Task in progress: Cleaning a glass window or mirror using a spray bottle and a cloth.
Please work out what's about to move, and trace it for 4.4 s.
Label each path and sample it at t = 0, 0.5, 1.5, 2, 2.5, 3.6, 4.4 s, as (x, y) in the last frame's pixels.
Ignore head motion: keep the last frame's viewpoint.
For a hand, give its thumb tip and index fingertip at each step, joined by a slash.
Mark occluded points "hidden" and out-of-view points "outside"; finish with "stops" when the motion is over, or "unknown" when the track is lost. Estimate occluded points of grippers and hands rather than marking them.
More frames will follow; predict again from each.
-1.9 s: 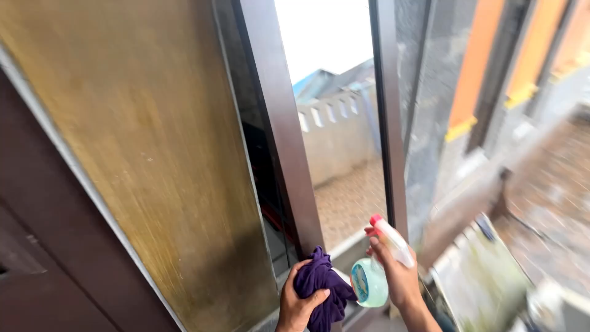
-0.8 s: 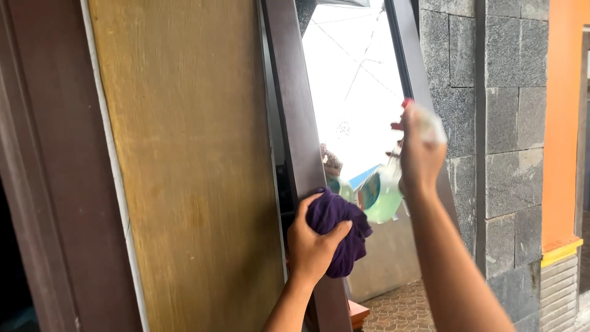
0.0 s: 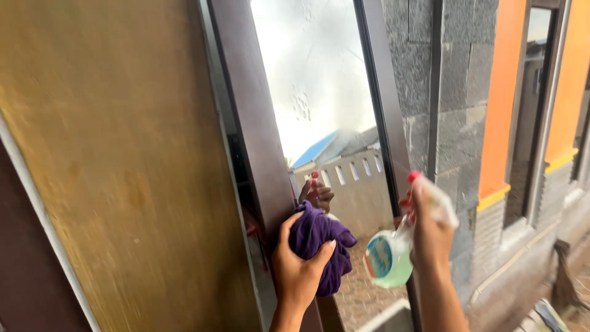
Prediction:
spray bottle with pink nozzle: (401, 240) outside outside outside outside outside (334, 274)
purple cloth: (321, 247) outside outside outside outside outside (352, 230)
brown-framed glass window sash: (327, 157) (339, 205) (324, 233) (323, 232) (326, 235) (301, 233) (316, 161)
left hand: (332, 241)/(306, 212) outside outside outside outside outside (361, 266)/(317, 215)
right hand: (420, 190)/(417, 183) outside/(412, 319) outside outside outside outside (354, 243)/(368, 217)

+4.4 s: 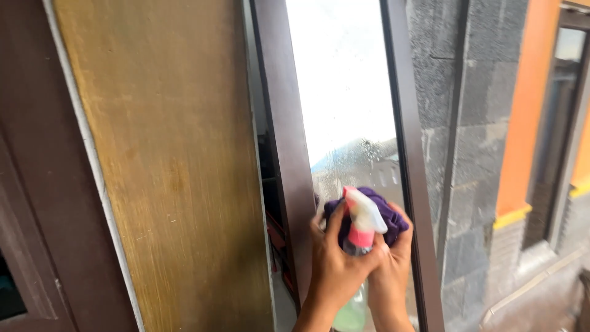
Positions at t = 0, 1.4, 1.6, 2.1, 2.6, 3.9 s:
spray bottle with pink nozzle: (358, 249) (262, 204) (264, 234) (291, 306) (314, 300) (339, 311)
purple cloth: (373, 217) (356, 135) (334, 236) (345, 277) (336, 273) (346, 282)
brown-framed glass window sash: (355, 161) (355, 161) (355, 161) (355, 161) (355, 161) (323, 209)
left hand: (381, 242)/(344, 201) (261, 178)/(263, 179) (264, 215)/(266, 211) (303, 300)/(287, 269) (331, 298)/(302, 268) (292, 294)/(286, 285)
right hand: (375, 227)/(387, 206) (354, 147)/(360, 127) (335, 257)/(340, 241) (343, 304)/(354, 279) (326, 329)/(338, 286) (316, 325)/(351, 295)

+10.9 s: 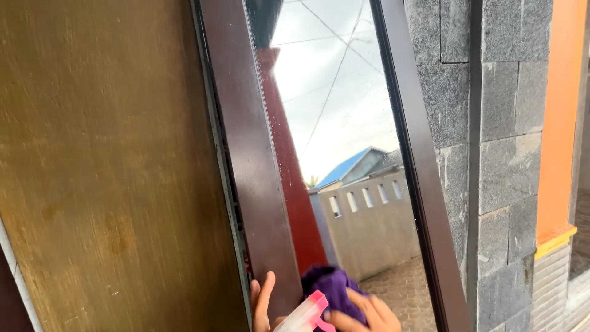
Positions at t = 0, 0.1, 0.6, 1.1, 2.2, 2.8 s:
spray bottle with pink nozzle: hidden (302, 308) (298, 283) (299, 247) (289, 250) (298, 266)
purple cloth: (334, 293) (327, 263) (310, 156) (300, 10) (391, 106) (383, 86)
brown-framed glass window sash: hidden (341, 167) (334, 147) (329, 108) (322, 124) (325, 131)
right hand: (336, 311)/(339, 296) (332, 292)/(328, 273) (318, 174)/(308, 145) (308, 29)/outside (386, 118)/(389, 82) (381, 96)/(387, 55)

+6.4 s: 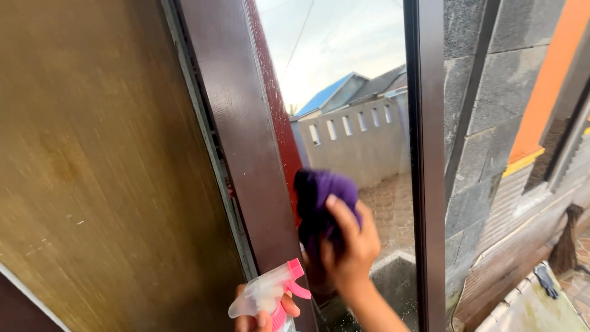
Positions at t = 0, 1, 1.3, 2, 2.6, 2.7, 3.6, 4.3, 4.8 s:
spray bottle with pink nozzle: (274, 300) (302, 315) (311, 321) (305, 321) (307, 329) (311, 331) outside outside outside
purple cloth: (330, 207) (346, 250) (409, 211) (419, 239) (371, 290) (407, 272) (419, 276) (356, 328) (324, 129)
brown-framed glass window sash: (336, 152) (345, 163) (348, 168) (342, 175) (336, 176) (341, 176) (352, 188) (357, 191) (357, 175)
left hand: outside/(270, 311) (286, 311)/(291, 285) (296, 313)/(299, 286) (291, 317)/(294, 291) outside/(293, 302) (297, 331)/(297, 303) outside/(297, 300) outside/(312, 327) outside/(306, 327)
right hand: (331, 232)/(332, 199) (353, 270)/(354, 248) (406, 225)/(421, 200) (413, 250)/(430, 232) (371, 305)/(381, 290) (398, 285)/(407, 269) (413, 290)/(428, 269) outside/(353, 328) (330, 154)/(322, 107)

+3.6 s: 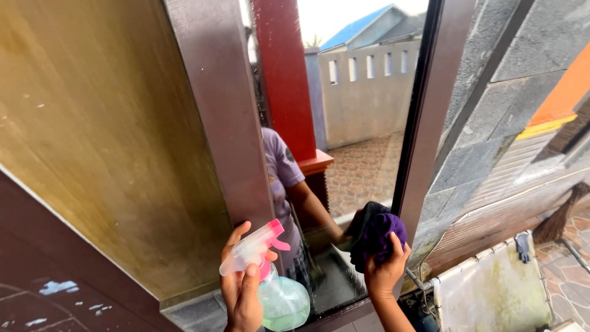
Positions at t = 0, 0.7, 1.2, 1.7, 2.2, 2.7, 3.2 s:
spray bottle with pink nozzle: (269, 279) (250, 294) (246, 284) (252, 279) (253, 292) (258, 266) (258, 263)
purple cloth: (384, 237) (310, 268) (288, 53) (297, 231) (330, 223) (311, 170) (256, 13)
brown-framed glass window sash: (327, 134) (328, 137) (333, 120) (329, 109) (328, 125) (331, 103) (342, 90)
left hand: (253, 264)/(248, 229) (240, 276)/(254, 255) (237, 276)/(251, 254) (244, 275)/(255, 254) (241, 277)/(256, 258) (254, 273)/(257, 257) (256, 270)/(255, 254)
right hand: (376, 248)/(395, 233) (303, 283)/(306, 266) (296, 86)/(283, 21) (297, 253)/(297, 230) (332, 223)/(360, 202) (295, 178)/(319, 150) (258, 47)/outside

